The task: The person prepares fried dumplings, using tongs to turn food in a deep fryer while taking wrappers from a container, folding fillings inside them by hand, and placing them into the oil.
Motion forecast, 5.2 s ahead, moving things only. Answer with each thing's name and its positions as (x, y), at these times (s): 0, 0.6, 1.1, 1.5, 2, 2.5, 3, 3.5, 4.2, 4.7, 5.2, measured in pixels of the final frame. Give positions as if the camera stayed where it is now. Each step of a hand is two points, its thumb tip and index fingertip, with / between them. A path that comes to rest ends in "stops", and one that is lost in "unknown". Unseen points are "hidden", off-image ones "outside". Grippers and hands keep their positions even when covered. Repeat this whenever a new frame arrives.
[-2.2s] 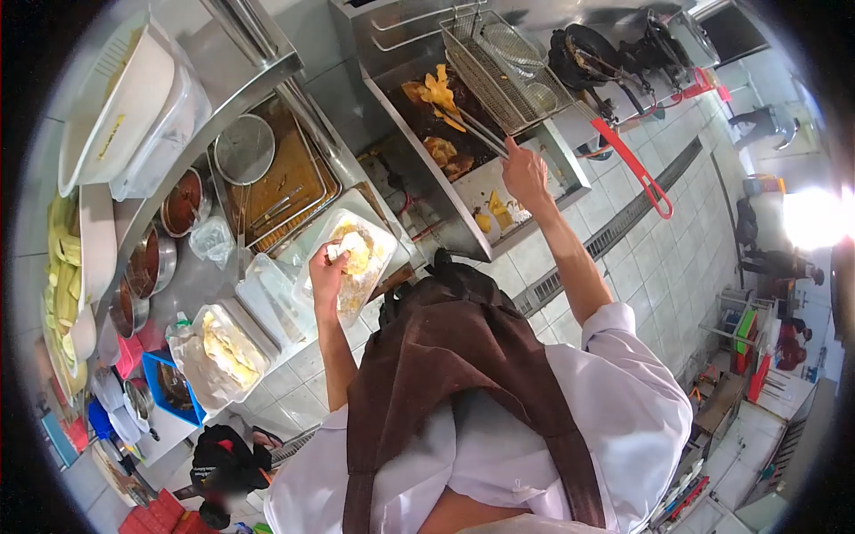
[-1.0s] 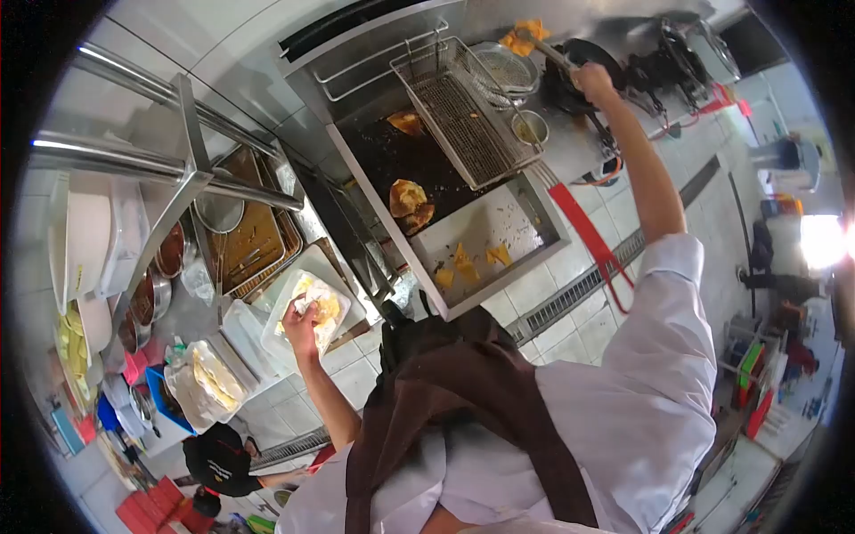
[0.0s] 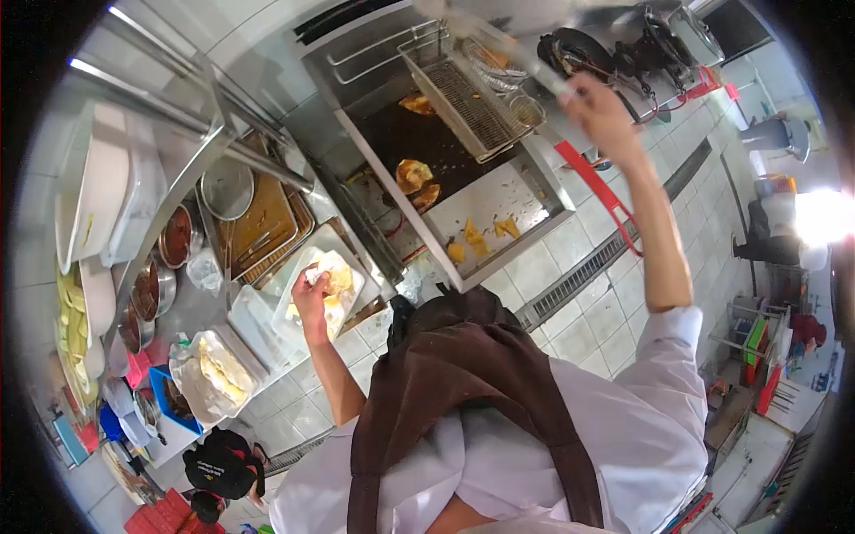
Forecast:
metal tongs: (514, 53) (430, 129) (439, 153) (457, 199) (429, 162) (406, 133) hidden hidden (452, 168) (442, 188) (450, 180)
golden fried dumpling: (413, 175) (413, 175) (413, 175) (413, 175) (413, 175) (413, 175) (413, 172) (409, 163) (418, 154) (404, 178) (419, 183)
browned fried dumpling: (418, 104) (418, 104) (421, 126) (422, 189) stops
pale yellow floured dumpling: (330, 276) (309, 319) (306, 324) (310, 314) (314, 313) (333, 338) (324, 334) (304, 302) (293, 307) (302, 314) (310, 309)
left hand: (326, 274)/(319, 264) (303, 319)/(299, 311) (300, 326)/(296, 317) (305, 314)/(301, 305) (309, 312)/(303, 303) (330, 341)/(324, 336) (317, 337)/(311, 331) (296, 306)/(289, 300) (285, 309)/(280, 301) (295, 316)/(289, 307) (305, 309)/(299, 301)
right hand: (561, 97)/(571, 100) (425, 142)/(422, 152) (444, 172)/(446, 176) (483, 225)/(496, 221) (428, 129)/(431, 123) (395, 93)/(392, 90) (411, 147)/(412, 147) (442, 166)/(442, 165) (474, 193)/(479, 199) (474, 206)/(475, 212) (479, 197)/(492, 205)

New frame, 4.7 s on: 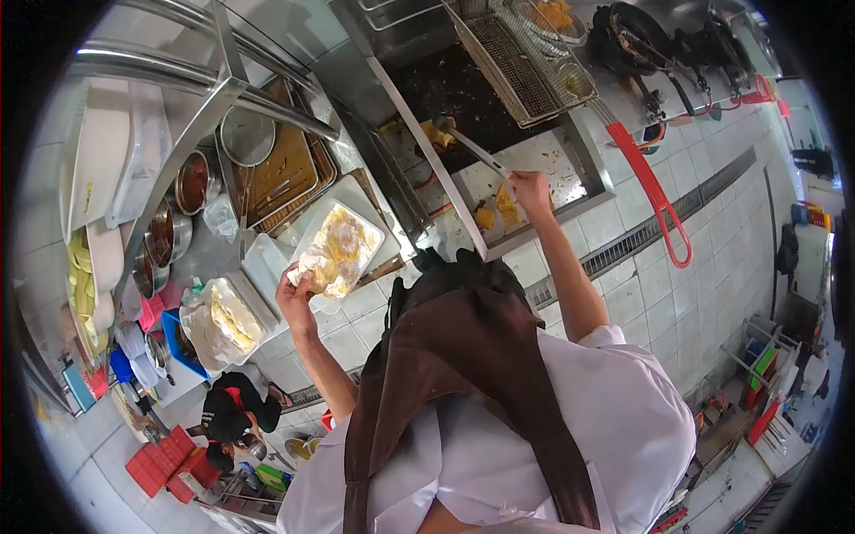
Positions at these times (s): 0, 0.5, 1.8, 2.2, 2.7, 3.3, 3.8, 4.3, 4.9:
metal tongs: (477, 150) (487, 143) (499, 155) (469, 146) (474, 142) (478, 142) (485, 137) (624, 6) (613, 17)
golden fried dumpling: (438, 133) (456, 139) (445, 131) (441, 128) (436, 111) (440, 102) (439, 98) outside (559, 17)
pale yellow floured dumpling: (314, 271) (323, 267) (330, 261) (331, 257) (331, 257) (326, 254) (330, 242) (336, 233) (345, 246)
left hand: (306, 272)/(300, 263) (317, 267)/(312, 257) (323, 261)/(318, 252) (324, 256)/(317, 246) (322, 256)/(316, 246) (318, 254)/(313, 243) (320, 244)/(317, 233) (327, 233)/(323, 223) (345, 250)/(337, 241)
right hand: (509, 174)/(510, 179) (516, 165)/(528, 175) (530, 189)/(535, 185) (494, 168)/(498, 166) (502, 177)/(509, 160) (508, 190)/(513, 166) (518, 176)/(524, 157) (651, 31)/(654, 32) (625, 33)/(634, 42)

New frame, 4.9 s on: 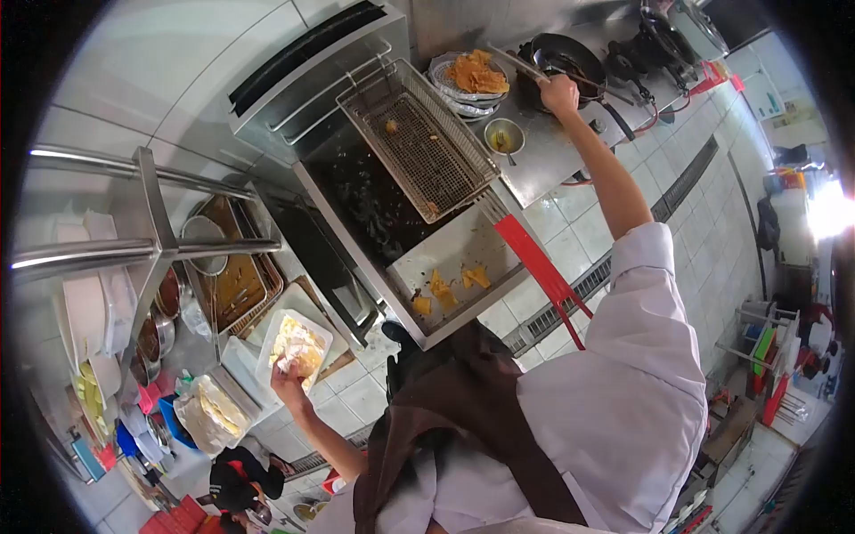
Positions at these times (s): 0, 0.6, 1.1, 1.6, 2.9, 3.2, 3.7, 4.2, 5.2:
metal tongs: (521, 64) (457, 127) (432, 160) (349, 209) (357, 219) (396, 158) (495, 69) (511, 59) (509, 210)
small fried scrap: (391, 127) (391, 127) (391, 127) hidden (312, 182) (338, 144) hidden hidden hidden
pale yellow floured dumpling: (294, 356) (271, 375) (268, 370) (262, 375) (266, 368) (272, 364) (290, 368) (288, 344) (358, 215)
left hand: (293, 361)/(287, 352) (271, 364)/(267, 360) (272, 349)/(269, 345) (268, 357)/(268, 353) (270, 349)/(268, 343) (273, 349)/(270, 342) (288, 361)/(284, 356) (287, 338)/(285, 339) (362, 211)/(358, 193)
right hand: (536, 79)/(549, 84) (514, 129)/(517, 110) (463, 170)/(474, 159) (387, 248)/(408, 242) (393, 259)/(397, 246) (441, 196)/(460, 191) (516, 83)/(521, 82) (543, 89)/(555, 84) (557, 290)/(555, 276)

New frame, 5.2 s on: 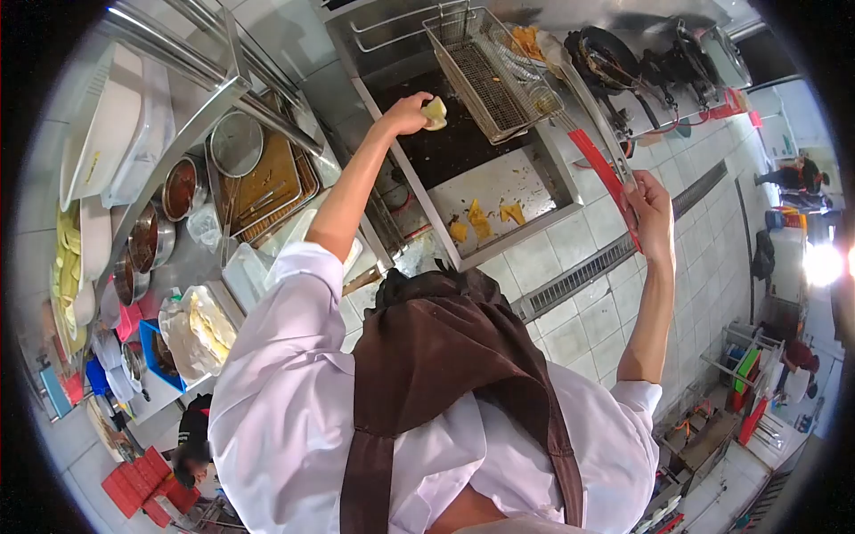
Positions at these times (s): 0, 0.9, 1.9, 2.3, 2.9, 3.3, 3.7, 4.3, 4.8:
metal tongs: (592, 113) (480, 98) (490, 91) (485, 91) (486, 98) (479, 93) (421, 141) (470, 103) (436, 118)
pale yellow floured dumpling: (434, 113) (400, 127) (400, 127) (400, 127) (400, 127) (400, 127) (410, 111) (405, 121) (405, 121)
left hand: (429, 119)/(427, 104) (321, 262)/(305, 256) (321, 245)/(317, 243) (337, 253)/(331, 238) (337, 256)/(330, 243) (333, 258)/(332, 241) (336, 256)/(337, 242) (331, 257)/(329, 240) (325, 253)/(315, 243)
right hand: (626, 181)/(621, 175) (521, 129)/(533, 120) (532, 122)/(542, 112) (528, 120)/(538, 109) (512, 129)/(534, 125) (523, 132)/(537, 126) (445, 167)/(448, 157) (497, 139)/(512, 136) (448, 132)/(467, 113)

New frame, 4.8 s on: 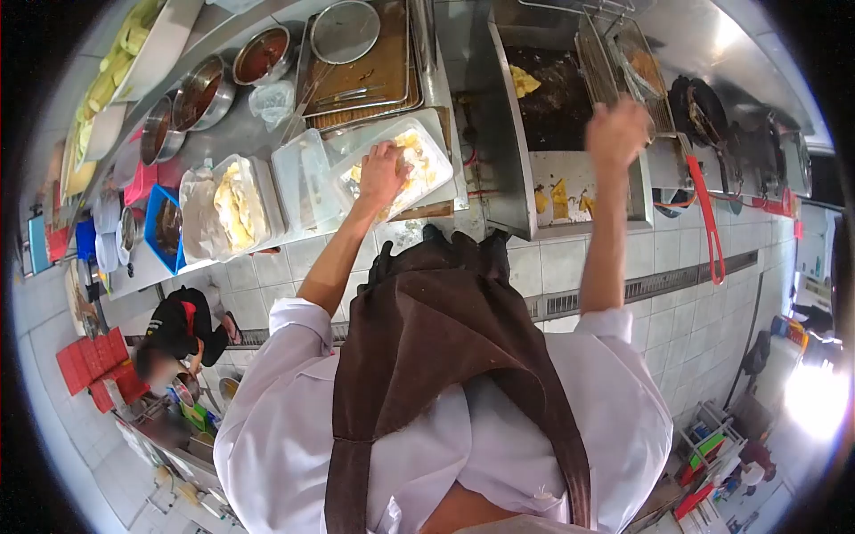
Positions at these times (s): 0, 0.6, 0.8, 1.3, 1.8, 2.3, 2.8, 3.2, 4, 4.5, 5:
pale yellow floured dumpling: hidden hidden hidden hidden hidden hidden hidden (408, 146) (456, 129) (584, 116) (636, 99)
pale yellow floured dumpling: hidden (394, 174) (393, 174) (395, 172) (399, 165) (394, 167) (356, 180) (366, 191) (374, 182) (473, 126) (575, 63)
left hand: (409, 167)/(401, 154) (393, 170)/(391, 167) (398, 180)/(392, 166) (396, 169)/(389, 165) (405, 179)/(402, 160) (394, 179)/(398, 163) (352, 181)/(356, 174) (363, 188)/(364, 195) (372, 176)/(368, 167) (462, 125)/(457, 117) (565, 73)/(566, 63)
right hand: (598, 104)/(621, 97) (404, 171)/(404, 164) (404, 173)/(400, 168) (410, 166)/(411, 157) (423, 158)/(418, 154) (410, 170)/(405, 169) (412, 163)/(413, 142) (408, 152)/(408, 144) (467, 116)/(463, 117) (544, 114)/(561, 100) (597, 212)/(602, 205)

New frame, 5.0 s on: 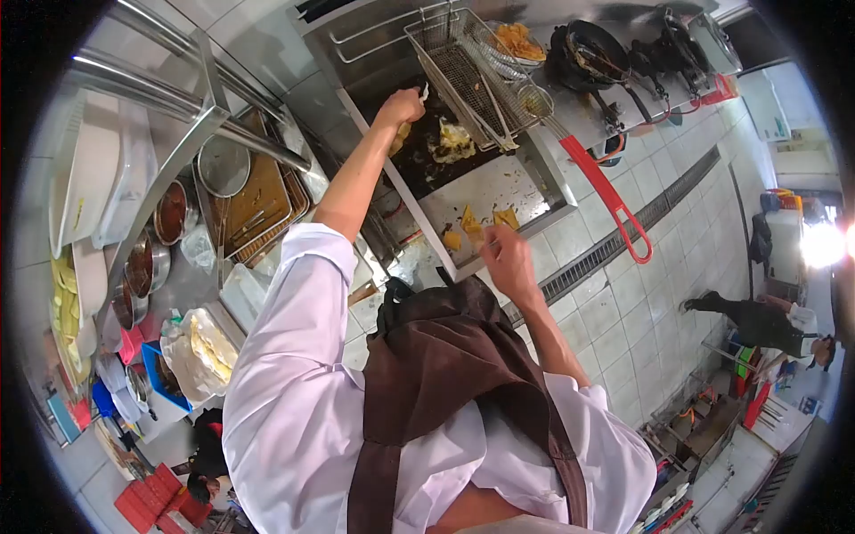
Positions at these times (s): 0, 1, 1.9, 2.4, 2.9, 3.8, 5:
metal tongs: (484, 104) (448, 156) (432, 122) (437, 132) (427, 124) (422, 140) (484, 117)
pale yellow floured dumpling: (422, 93) (412, 104) (411, 91) (405, 94) (387, 107) (385, 118) (380, 119)
left hand: (420, 106)/(419, 93) (373, 300)/(376, 290) (364, 317)/(363, 309) (365, 312)/(364, 303) (362, 317)/(361, 308) (364, 316)/(362, 306) (398, 228)/(404, 218)
right hand: (485, 249)/(489, 237) (464, 197)/(469, 190) (442, 151)/(448, 147) (445, 162)/(455, 158) (441, 152)/(450, 145) (446, 163)/(449, 154) (590, 147)/(644, 146)

